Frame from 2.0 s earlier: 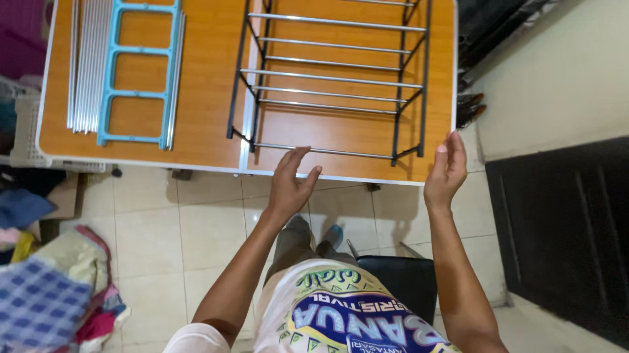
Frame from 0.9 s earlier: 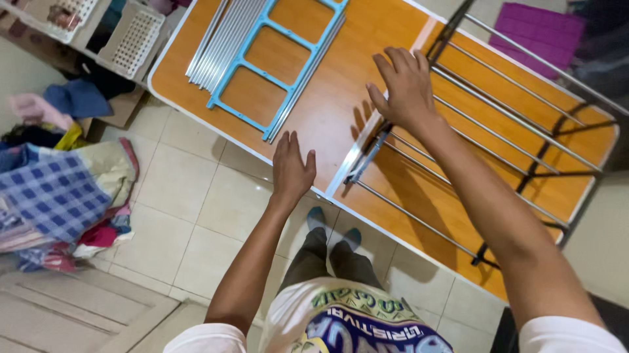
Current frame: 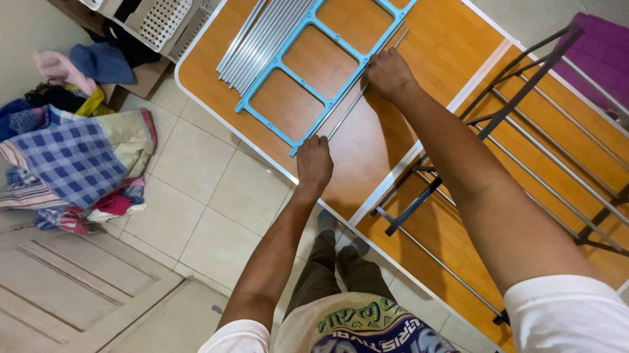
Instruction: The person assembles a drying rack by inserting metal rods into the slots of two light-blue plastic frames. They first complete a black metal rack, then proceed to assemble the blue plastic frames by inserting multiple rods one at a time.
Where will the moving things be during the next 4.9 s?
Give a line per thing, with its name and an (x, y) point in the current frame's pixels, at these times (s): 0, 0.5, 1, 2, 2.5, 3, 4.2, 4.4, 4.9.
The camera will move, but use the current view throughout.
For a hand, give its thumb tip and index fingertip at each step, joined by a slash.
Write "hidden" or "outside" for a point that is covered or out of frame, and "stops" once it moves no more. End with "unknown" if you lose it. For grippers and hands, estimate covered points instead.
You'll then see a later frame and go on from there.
silver metal rod: (364, 90) (376, 85) (461, 109) (524, 226) (498, 219) (473, 213) (439, 203) (436, 201) (426, 201)
black rack with metal rods: (531, 186) (531, 186) (531, 186) (531, 186) (531, 186) (508, 154) (504, 153) (506, 153) (508, 160)
left hand: (321, 154)/(324, 147) (319, 142)/(315, 136) (410, 112)/(378, 115) (476, 159)/(470, 142) (376, 134)/(359, 137) (371, 133)/(353, 158) (371, 132)/(358, 158) (372, 133)/(358, 158) (377, 140)/(360, 166)
right hand: (379, 78)/(379, 72) (382, 82)/(390, 74) (489, 110)/(504, 113) (535, 239)/(544, 251) (513, 237)/(524, 248) (483, 226)/(495, 233) (450, 215)/(461, 223) (449, 214)/(459, 221) (442, 215)/(445, 223)

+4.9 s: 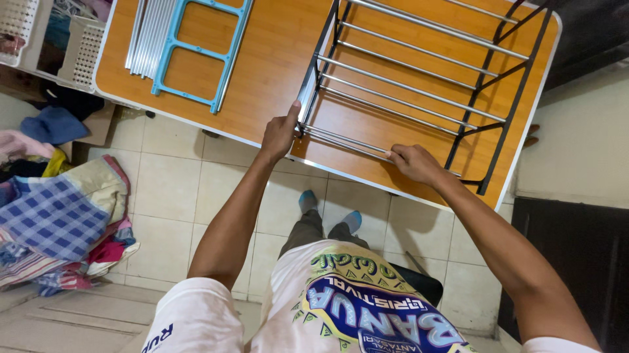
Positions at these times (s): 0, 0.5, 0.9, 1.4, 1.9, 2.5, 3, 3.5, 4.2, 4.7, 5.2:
silver metal rod: (379, 150) (377, 151) (382, 151) (382, 158) (389, 158) (389, 158) (396, 156) (401, 156) (408, 153) (405, 161) (405, 161)
black rack with metal rods: (415, 78) (415, 77) (422, 77) (422, 78) (451, 68) (465, 78) (463, 78) (460, 77) (460, 73) (451, 82) (451, 82)
left hand: (297, 103)/(298, 134) (299, 103)/(299, 135) (301, 103)/(296, 131) (306, 105)/(302, 109) (349, 115)/(341, 91) (454, 162)/(457, 145) (479, 182)/(472, 181) (481, 182)/(475, 180) (480, 181)/(474, 179) (474, 167)/(473, 148) (409, 146)/(399, 116)
right hand: (386, 153)/(394, 160) (386, 156)/(392, 159) (386, 158)/(395, 154) (406, 160)/(418, 146) (520, 171)/(536, 165) (523, 180)/(502, 187) (526, 175)/(502, 186) (524, 173)/(501, 186) (521, 171)/(495, 171) (534, 171)/(524, 168) (500, 130)/(522, 113)

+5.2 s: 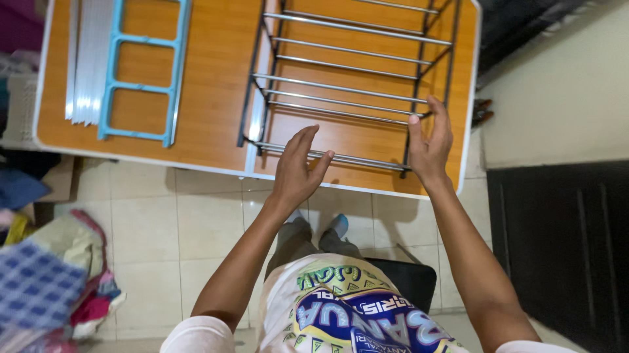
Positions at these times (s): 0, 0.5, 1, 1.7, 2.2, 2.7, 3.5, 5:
silver metal rod: (182, 71) (182, 71) (182, 71) (207, 92) (222, 98) (216, 75) (359, 96) (351, 120)
black rack with metal rods: (349, 67) (349, 67) (349, 67) (349, 67) (349, 67) (349, 67) (349, 67) (319, 65)
left hand: (332, 152)/(316, 125) (221, 150)/(194, 131) (213, 158)/(186, 150) (210, 164)/(186, 156) (207, 171)/(205, 166) (172, 142)/(171, 156) (272, 79)/(256, 102) (224, 128)/(208, 114)
right hand: (414, 117)/(430, 98) (309, 78)/(319, 47) (220, 71)/(205, 48) (215, 72)/(200, 68) (215, 81)/(211, 77) (208, 70)/(213, 63) (360, 102)/(380, 104) (353, 124)/(368, 126)

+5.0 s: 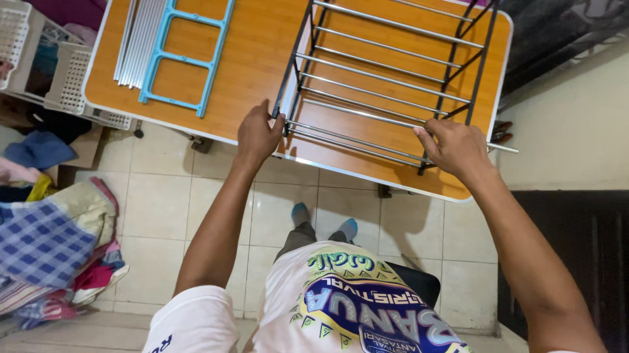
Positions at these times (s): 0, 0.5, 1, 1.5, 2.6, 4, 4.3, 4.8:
silver metal rod: (410, 126) (384, 122) (384, 123) (374, 130) (387, 139) (397, 136) (395, 135) (390, 136)
black rack with metal rods: (385, 67) (384, 66) (385, 66) (386, 68) (414, 59) stops
left hand: (282, 115)/(268, 99) (279, 115)/(279, 111) (279, 115)/(280, 112) (281, 117)/(281, 116) (351, 133)/(353, 98) (459, 155)/(447, 154) (457, 154)/(444, 153) (451, 155)/(441, 153)
right hand: (415, 129)/(429, 134) (386, 126)/(401, 130) (384, 128)/(403, 133) (381, 134)/(396, 142) (506, 140)/(509, 134) (495, 143)/(475, 150) (493, 142)/(473, 150) (490, 141)/(472, 150)

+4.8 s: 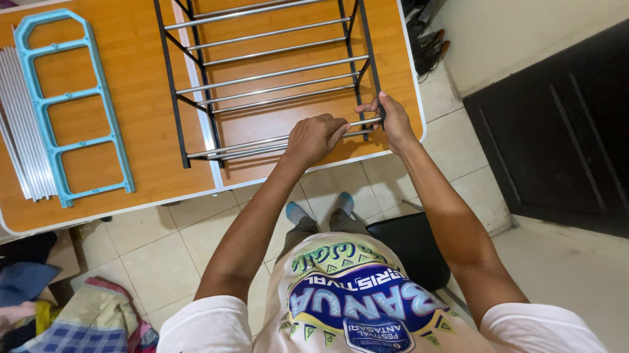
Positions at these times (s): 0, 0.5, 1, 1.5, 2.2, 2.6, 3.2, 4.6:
left hand: (347, 128)/(341, 129) (348, 129)/(342, 130) (348, 130)/(343, 130) (350, 130)/(342, 131) (349, 132)/(339, 134) (344, 142)/(342, 133) stops
right hand: (384, 91)/(373, 108) (385, 92)/(376, 109) (385, 93)/(379, 110) (385, 94)/(378, 111) (381, 98)/(372, 113) (405, 98)/(381, 106) (392, 120)/(368, 116) (375, 130)/(371, 126)

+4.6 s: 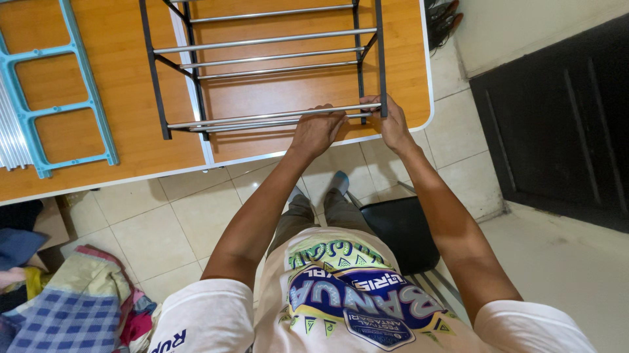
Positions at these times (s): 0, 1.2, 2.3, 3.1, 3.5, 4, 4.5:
silver metal rod: (279, 123) (269, 124) (268, 125) (272, 124) (267, 126) stops
black rack with metal rods: (270, 37) (260, 40) (256, 41) (260, 42) (256, 42) (253, 41) (250, 43)
left hand: (345, 121)/(342, 115) (340, 117)/(332, 116) (338, 115)/(324, 117) (340, 119)/(334, 115) (335, 117)/(330, 115) (336, 118)/(323, 119) (331, 117)/(321, 119)
right hand: (376, 112)/(372, 107) (372, 111)/(368, 110) (369, 108)/(366, 108) (373, 101)/(370, 108) (369, 103)/(367, 111) (369, 106)/(366, 111) (361, 123)/(361, 118)

